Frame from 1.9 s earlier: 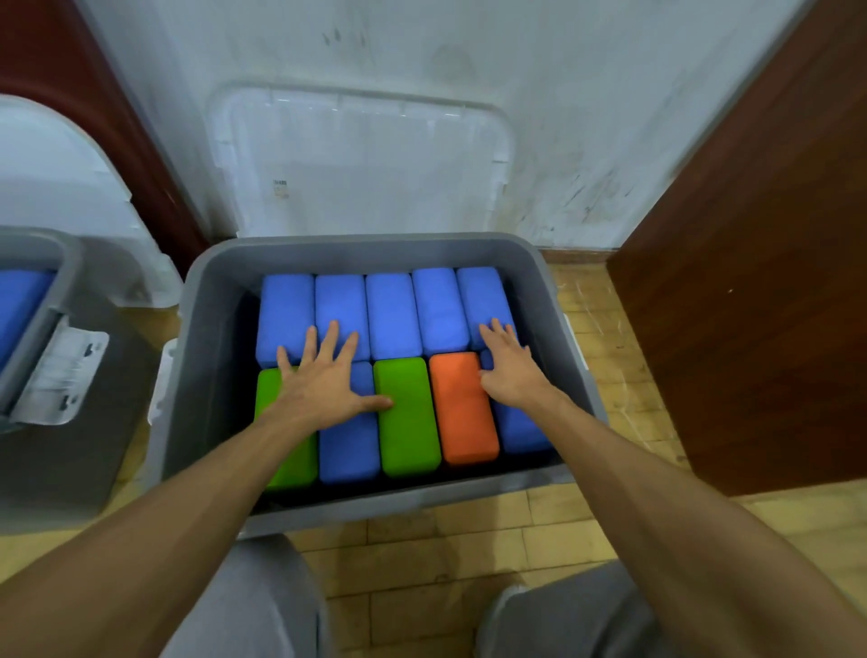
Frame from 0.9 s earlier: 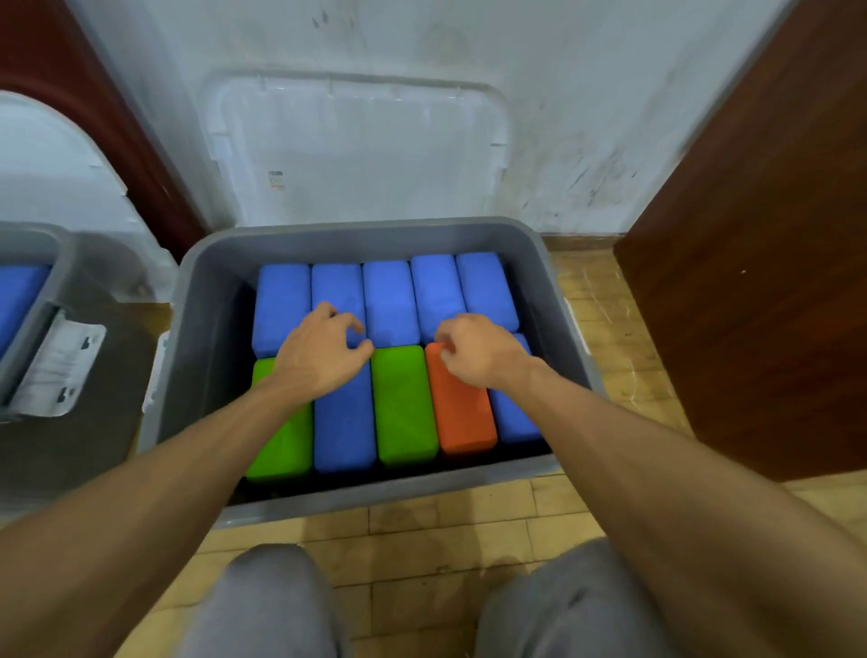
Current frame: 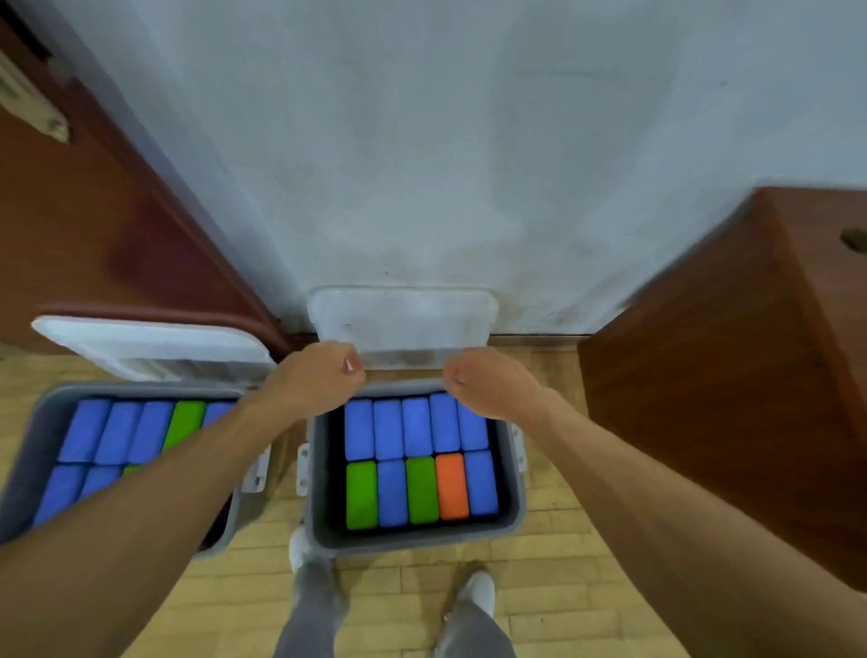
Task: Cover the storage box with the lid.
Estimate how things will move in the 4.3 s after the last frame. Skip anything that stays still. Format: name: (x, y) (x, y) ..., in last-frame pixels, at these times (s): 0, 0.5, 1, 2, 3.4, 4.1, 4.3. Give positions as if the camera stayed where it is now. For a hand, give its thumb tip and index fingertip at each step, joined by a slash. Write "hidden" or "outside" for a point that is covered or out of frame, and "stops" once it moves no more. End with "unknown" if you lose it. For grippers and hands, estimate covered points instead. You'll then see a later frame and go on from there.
white plastic box lid: (402, 326) (402, 326) (409, 316) (387, 353) (409, 479) (405, 498) (410, 498)
left hand: (361, 371)/(359, 373) (366, 302)/(368, 301) (398, 304)/(395, 282) (365, 357)/(363, 348) (401, 534)/(396, 516) (360, 524)/(364, 513) (317, 516)/(298, 499)
right hand: (451, 375)/(468, 394) (429, 297)/(433, 303) (427, 301)/(430, 287) (407, 357)/(411, 345) (434, 537)/(437, 516) (415, 529)/(418, 524) (365, 518)/(363, 493)

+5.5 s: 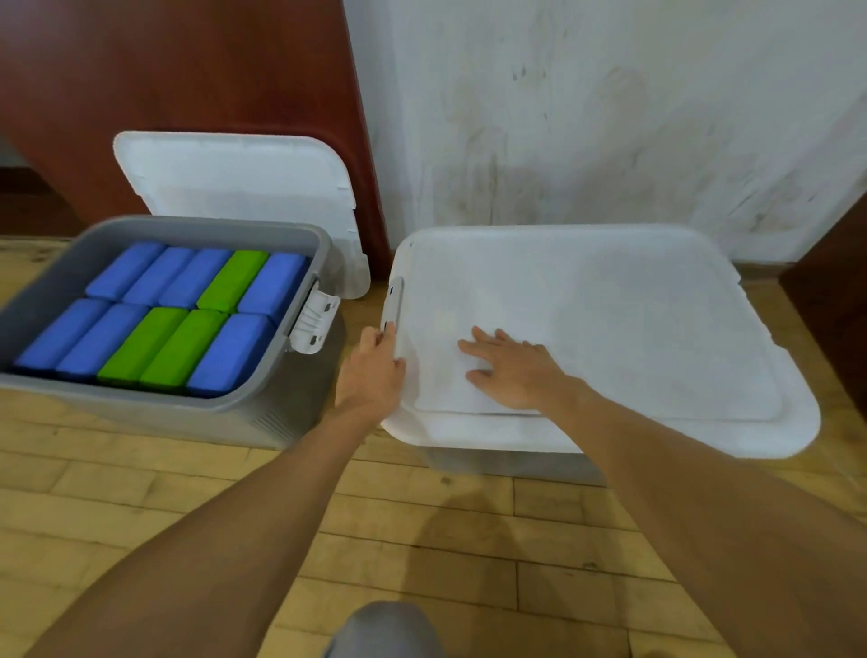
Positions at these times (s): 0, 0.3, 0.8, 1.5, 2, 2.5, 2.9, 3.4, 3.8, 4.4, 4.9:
left hand: (402, 352)/(387, 315) (552, 354)/(545, 317) (636, 399)/(621, 336) (638, 401)/(622, 338) (637, 401)/(620, 337) (633, 391)/(616, 342) (640, 46)/(627, 109) unknown
right hand: (471, 367)/(459, 338) (615, 344)/(603, 334) (745, 338)/(786, 356) (729, 335)/(754, 350) (752, 333)/(766, 324) (769, 353)/(766, 321) outside unknown

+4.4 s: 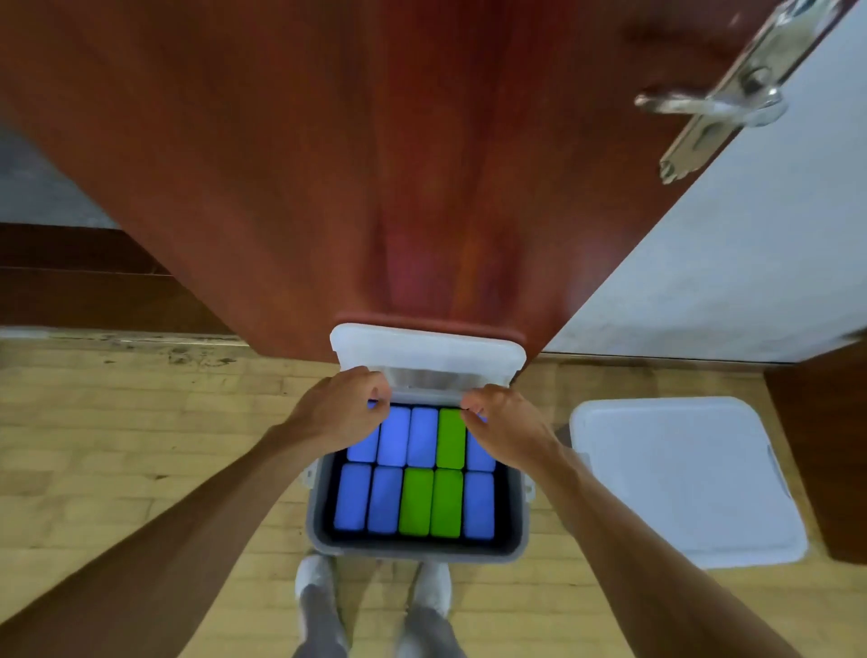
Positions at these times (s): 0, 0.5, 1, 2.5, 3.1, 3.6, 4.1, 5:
white plastic box lid: (427, 360) (427, 360) (431, 347) (420, 467) (419, 485) (416, 496) stops
left hand: (383, 397)/(388, 397) (399, 356)/(405, 342) (413, 346)/(410, 340) (403, 554)/(405, 536) (382, 541)/(387, 532) (331, 489)/(304, 478) (323, 484)/(316, 468) (462, 529)/(471, 491)
right hand: (466, 407)/(464, 409) (432, 357)/(434, 344) (430, 345)/(443, 344) (427, 558)/(430, 543) (405, 537)/(416, 528) (350, 515)/(350, 482) (351, 513)/(349, 481) (500, 502)/(514, 483)

